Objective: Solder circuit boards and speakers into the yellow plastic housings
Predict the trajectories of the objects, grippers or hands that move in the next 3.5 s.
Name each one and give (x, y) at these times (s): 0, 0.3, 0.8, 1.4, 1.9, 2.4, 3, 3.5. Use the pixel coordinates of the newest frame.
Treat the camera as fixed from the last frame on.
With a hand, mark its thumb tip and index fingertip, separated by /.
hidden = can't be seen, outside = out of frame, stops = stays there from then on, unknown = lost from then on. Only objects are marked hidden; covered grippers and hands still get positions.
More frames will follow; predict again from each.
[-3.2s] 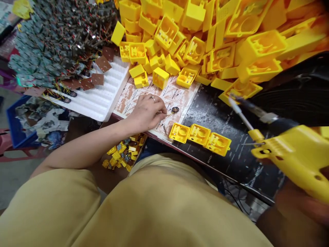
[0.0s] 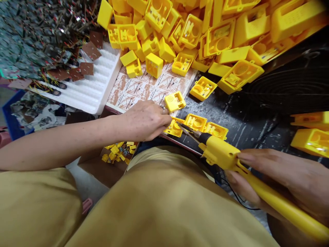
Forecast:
yellow soldering gun: (226, 155) (224, 156) (221, 157) (207, 165) (213, 164) (222, 160) (220, 160) (226, 159)

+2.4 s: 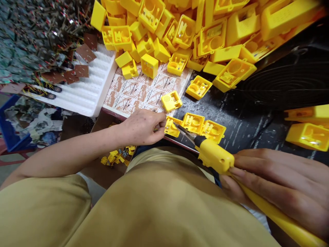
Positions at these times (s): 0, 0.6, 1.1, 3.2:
yellow soldering gun: (220, 158) (218, 158) (224, 156) (252, 141)
right hand: (222, 173)/(231, 176) (220, 169)/(227, 174) (229, 165)/(233, 153) (256, 162)/(278, 128)

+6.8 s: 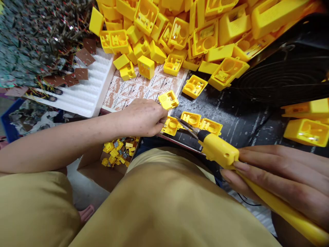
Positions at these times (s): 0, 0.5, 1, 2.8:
yellow soldering gun: (224, 152) (225, 150) (209, 148) hidden
left hand: (158, 122)/(157, 125) (158, 121)/(161, 125) (161, 115)/(161, 115) (161, 116)/(161, 117)
right hand: (224, 173)/(233, 169) (224, 162)/(228, 147) (209, 161)/(215, 156) unknown

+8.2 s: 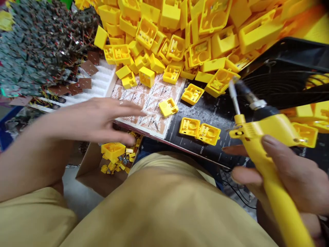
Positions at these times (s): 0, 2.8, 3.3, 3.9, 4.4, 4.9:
yellow soldering gun: (265, 137) hidden hidden (219, 149) (237, 149) (260, 141)
yellow housing with speaker holes: (168, 107) (168, 107) (168, 107) (177, 129) (180, 128) (180, 127)
green circuit board with wired speaker: hidden (170, 113) (143, 95) hidden hidden (157, 111)
left hand: (157, 126)/(164, 110) (174, 112)/(170, 107) (165, 103)/(165, 103) (168, 122)/(165, 123) (169, 121)/(164, 123) (170, 114)/(169, 115)

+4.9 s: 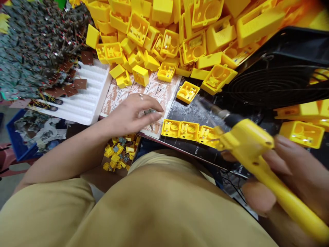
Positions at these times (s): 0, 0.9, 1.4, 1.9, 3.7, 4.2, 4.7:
yellow soldering gun: (248, 144) (238, 124) hidden hidden (211, 124) (213, 119) (201, 113)
open yellow plastic housing: (189, 131) (189, 131) (189, 131) (189, 131) (188, 130) (189, 127) (179, 123)
open yellow plastic housing: (208, 136) (208, 136) (208, 136) (208, 136) (201, 141) (202, 138) (190, 131)
left hand: (160, 115)/(161, 116) (163, 121)/(163, 122) (163, 122)/(164, 125) (164, 122)/(163, 124) (74, 78)/(75, 79) (47, 64)/(51, 66) unknown
right hand: (238, 175)/(263, 138) (197, 146)/(199, 135) unknown

